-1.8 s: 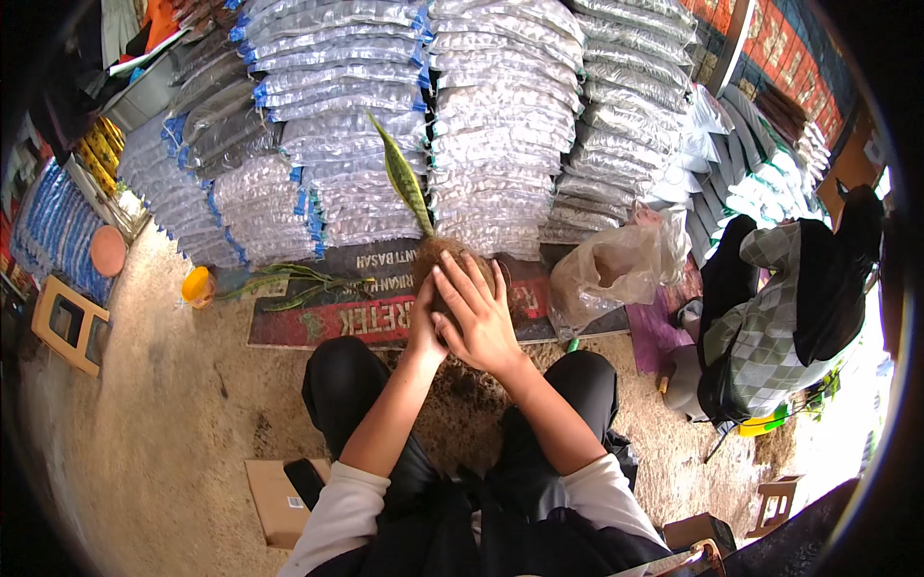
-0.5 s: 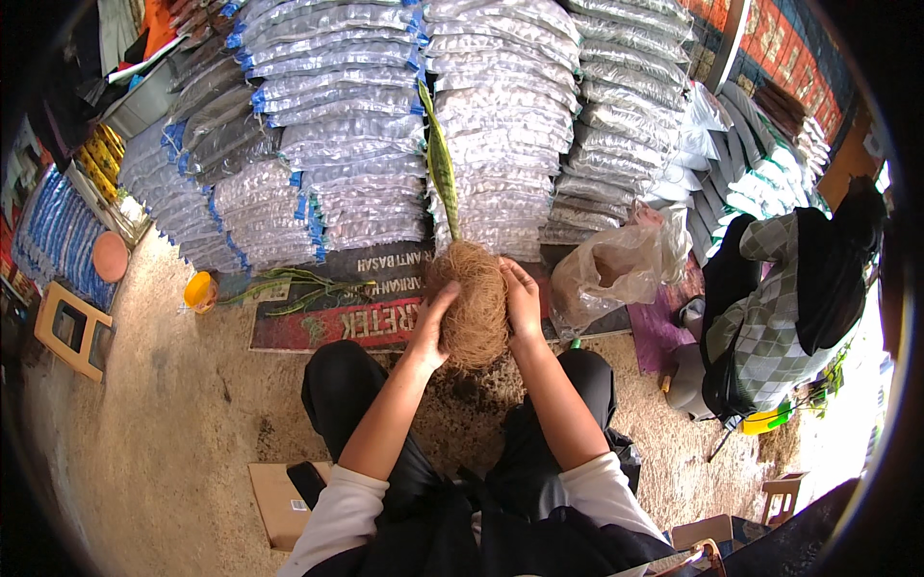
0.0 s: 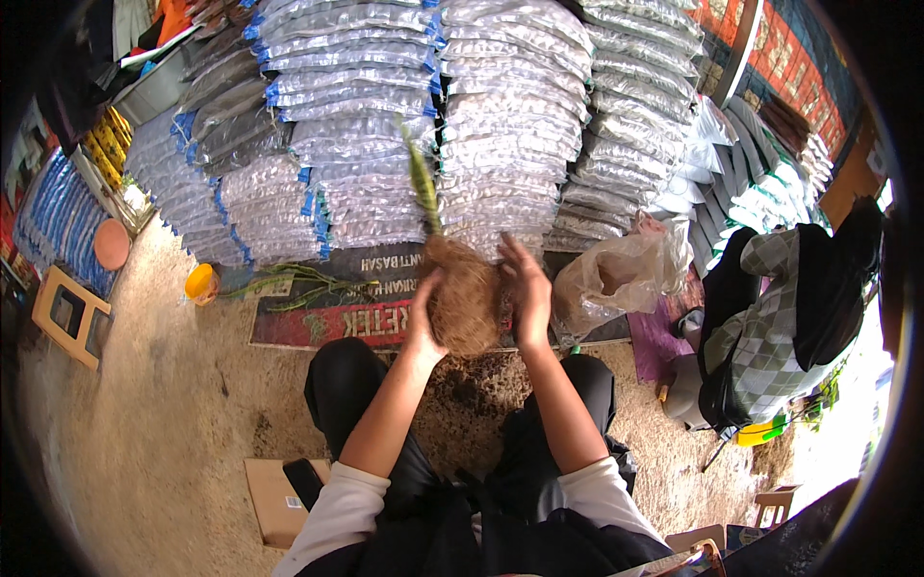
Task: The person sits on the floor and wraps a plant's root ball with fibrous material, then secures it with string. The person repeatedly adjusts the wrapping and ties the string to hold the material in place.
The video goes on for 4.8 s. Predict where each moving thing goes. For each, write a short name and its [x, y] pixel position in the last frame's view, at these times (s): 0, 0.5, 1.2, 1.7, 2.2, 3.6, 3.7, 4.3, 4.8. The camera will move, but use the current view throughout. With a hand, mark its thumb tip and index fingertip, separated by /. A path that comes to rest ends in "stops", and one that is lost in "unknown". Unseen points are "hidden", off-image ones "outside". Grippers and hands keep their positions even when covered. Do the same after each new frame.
snake plant with fibre-wrapped root ball: [462, 293] [455, 287] [461, 276] [470, 271] [455, 292] [435, 289] [435, 289] [413, 268] [368, 302]
left hand: [431, 272]/[460, 268] [427, 274]/[454, 264] [433, 270]/[401, 254] [460, 296]/[433, 248] [416, 279]/[429, 268] [406, 273]/[412, 269] [407, 274]/[414, 268] [391, 296]/[397, 294] [325, 312]/[347, 291]
right hand: [528, 258]/[507, 236] [453, 305]/[471, 253] [464, 288]/[479, 254] [459, 302]/[486, 252] [451, 310]/[469, 261] [442, 301]/[453, 278] [442, 302]/[453, 278] [425, 278]/[424, 268] [375, 323]/[386, 290]

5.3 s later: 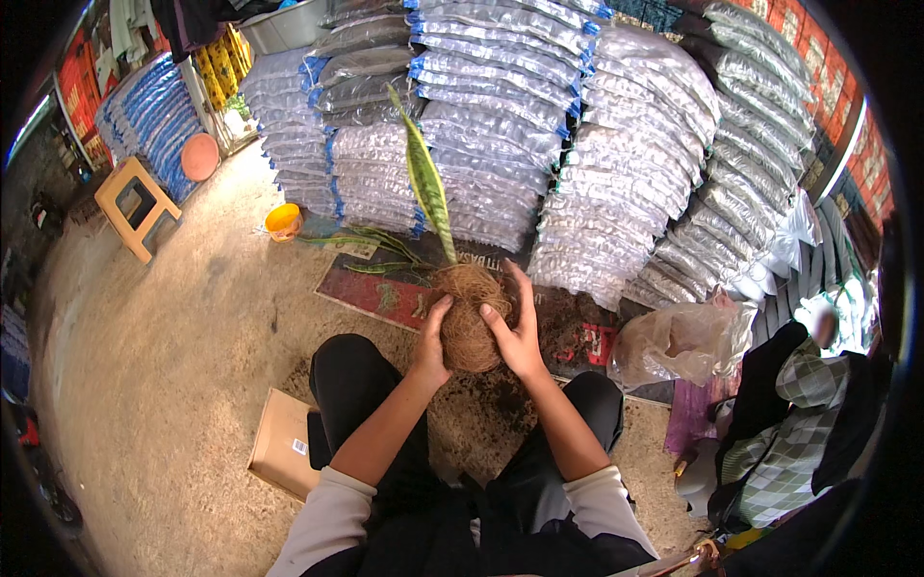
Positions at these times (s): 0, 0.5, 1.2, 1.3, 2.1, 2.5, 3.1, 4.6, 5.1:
snake plant with fibre-wrapped root ball: [471, 313] [473, 322] [484, 323] [495, 328] [511, 324] [522, 319] [499, 316] [415, 304] [422, 305]
left hand: [443, 295]/[463, 290] [442, 297]/[469, 292] [454, 296]/[480, 292] [464, 296]/[491, 293] [480, 296]/[508, 295] [491, 290]/[521, 291] [476, 291]/[503, 285] [388, 293]/[411, 277] [389, 287]/[416, 274]
right hand: [483, 307]/[504, 268] [483, 314]/[485, 301] [490, 319]/[491, 305] [502, 321]/[502, 306] [522, 331]/[537, 290] [561, 313]/[576, 292] [497, 325]/[510, 282] [407, 298]/[409, 263] [426, 299]/[424, 285]

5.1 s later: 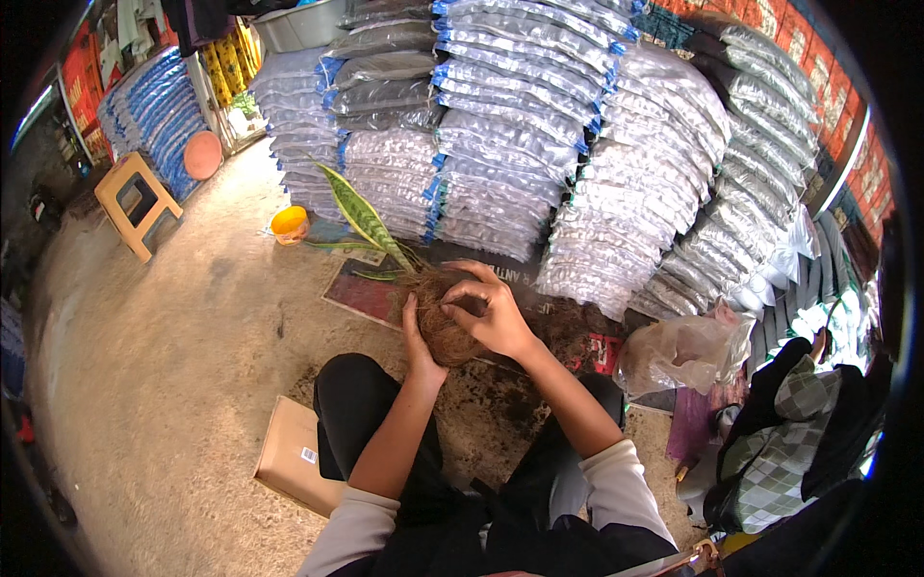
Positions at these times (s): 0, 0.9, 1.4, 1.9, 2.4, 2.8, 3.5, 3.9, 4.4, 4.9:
snake plant with fibre-wrapped root ball: [446, 316] [441, 314] [469, 309] [479, 324] [475, 335] [473, 336] [556, 333] [576, 335] stops
translucent plastic bag of coconut fibre: [680, 355] [680, 355] [680, 355] [680, 355] [680, 355] [680, 355] [680, 355] [680, 355] [661, 361] [676, 355]
left hand: [412, 297]/[438, 284] [406, 302]/[428, 292] [444, 305]/[415, 288] [472, 310]/[448, 280] [475, 312]/[452, 298] [456, 307]/[455, 301] [535, 297]/[546, 299] [564, 297]/[577, 304] stops
right hand: [451, 311]/[451, 297] [435, 330]/[448, 280] [476, 306]/[487, 286] [471, 338]/[481, 299] [474, 343]/[484, 301] [490, 322]/[500, 292] [591, 326]/[607, 303] [691, 343]/[688, 335] [637, 381]/[635, 380] [685, 355]/[684, 349]

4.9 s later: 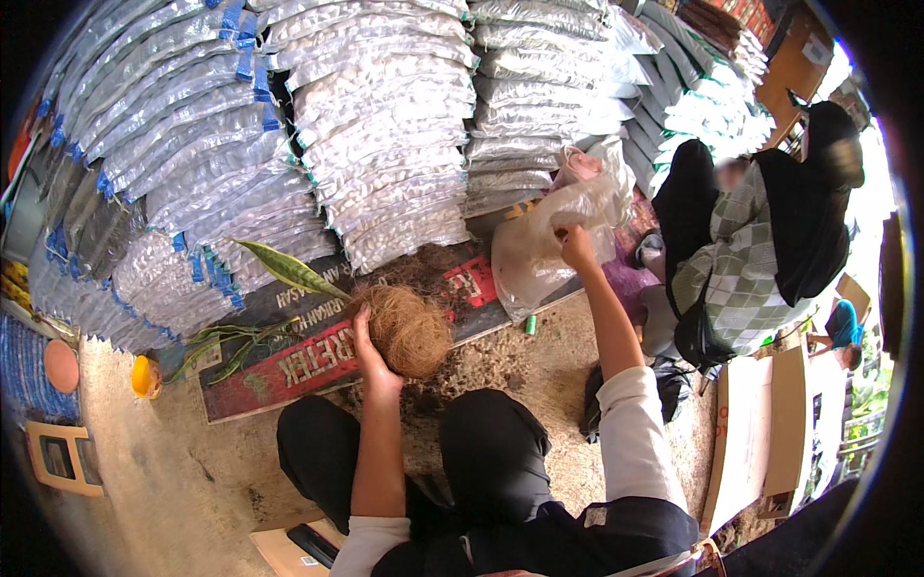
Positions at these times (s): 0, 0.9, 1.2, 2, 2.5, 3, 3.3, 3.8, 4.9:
snake plant with fibre-wrapped root ball: [407, 330] [384, 354] [383, 351] [395, 344] [406, 333] [414, 331] [403, 336] [388, 364] [413, 338]
translucent plastic bag of coconut fibre: [546, 245] [553, 266] [556, 275] [561, 263] [555, 251] [548, 252] [548, 253] [561, 265] [567, 256]
left hand: [359, 308]/[383, 296] [324, 332]/[353, 311] [328, 328]/[357, 308] [341, 322]/[371, 303] [361, 313]/[386, 300] [368, 308]/[394, 297] [349, 317]/[379, 300] [321, 344]/[355, 320] [344, 326]/[376, 306]
right hand: [558, 237]/[553, 230] [593, 204]/[594, 203] [618, 178]/[614, 178] [624, 214]/[621, 213] [553, 254]/[552, 251] [541, 254]/[537, 246] [568, 224]/[570, 215] [604, 211]/[607, 203] [521, 265]/[519, 260]

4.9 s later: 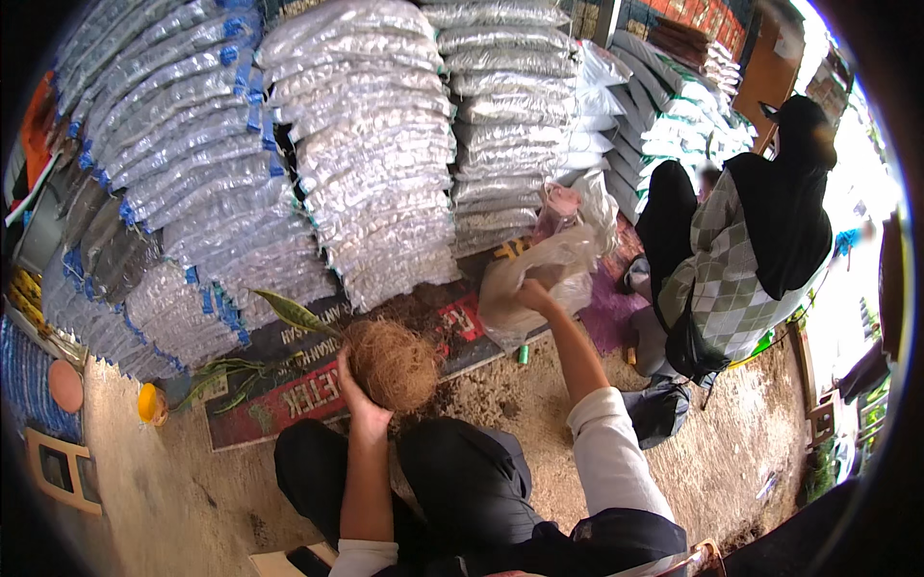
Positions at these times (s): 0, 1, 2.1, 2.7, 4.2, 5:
snake plant with fibre-wrapped root ball: [391, 365] [373, 366] [377, 428] [400, 451] [407, 423] [400, 444]
small tuft of coconut fibre: hidden [496, 178] [337, 398] hidden hidden hidden
left hand: [329, 356]/[357, 338] [320, 353]/[352, 334] [333, 392]/[358, 376] [371, 423]/[381, 415] [392, 420]/[395, 412] [357, 425]/[371, 414]
right hand: [492, 298]/[491, 295] [489, 182]/[488, 182] [354, 417]/[338, 375] [386, 459]/[378, 413] [400, 444]/[402, 397] [395, 432]/[395, 408]

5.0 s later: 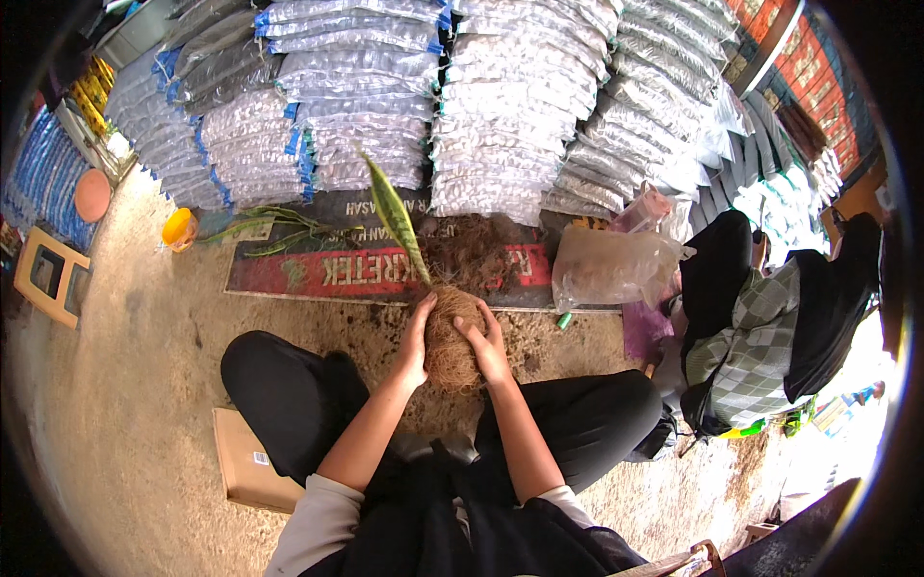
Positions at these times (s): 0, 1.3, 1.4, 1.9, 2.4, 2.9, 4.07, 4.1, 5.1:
snake plant with fibre-wrapped root ball: [453, 335] [436, 308] [448, 310] [464, 318] [488, 299] [461, 308] [433, 316] [432, 314] [417, 330]
left hand: [427, 295]/[436, 295] [416, 292]/[407, 285] [427, 295]/[413, 285] [466, 308]/[439, 283] [449, 306]/[451, 307] [410, 300]/[428, 292] [394, 297]/[398, 301] [393, 296]/[395, 302] [327, 316]/[320, 320]
right hand: [460, 317]/[466, 299] [464, 311]/[456, 297] [468, 314]/[460, 301] [474, 320]/[474, 299] [497, 312]/[500, 293] [460, 321]/[472, 298] [425, 318]/[440, 291] [423, 315]/[438, 290] [408, 331]/[437, 300]

